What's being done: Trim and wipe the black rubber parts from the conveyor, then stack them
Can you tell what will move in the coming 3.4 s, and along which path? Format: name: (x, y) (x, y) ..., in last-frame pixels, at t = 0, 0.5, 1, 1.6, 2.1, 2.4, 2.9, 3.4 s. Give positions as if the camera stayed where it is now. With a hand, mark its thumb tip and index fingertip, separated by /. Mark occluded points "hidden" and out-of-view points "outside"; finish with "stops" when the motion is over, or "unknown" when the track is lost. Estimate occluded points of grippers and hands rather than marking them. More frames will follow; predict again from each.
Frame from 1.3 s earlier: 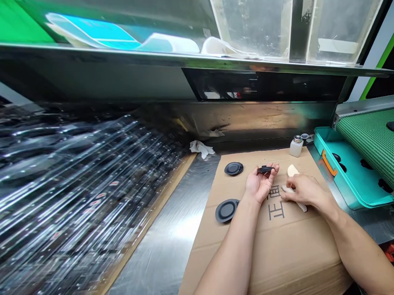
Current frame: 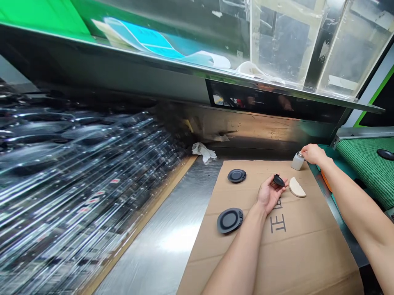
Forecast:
small black round rubber part: (278, 181) (277, 185) (280, 187) (283, 190) (280, 189) (284, 193) stops
small white wiping cloth: (301, 169) (298, 167) (294, 183) (297, 186) (293, 187) (294, 189) hidden hidden
right hand: (304, 153)/(301, 153) (298, 165)/(297, 166) (285, 182)/(284, 183) (288, 182)/(289, 186) (286, 185)/(286, 187) (287, 187)/(288, 191) (285, 186)/(286, 191) (289, 187)/(289, 194)

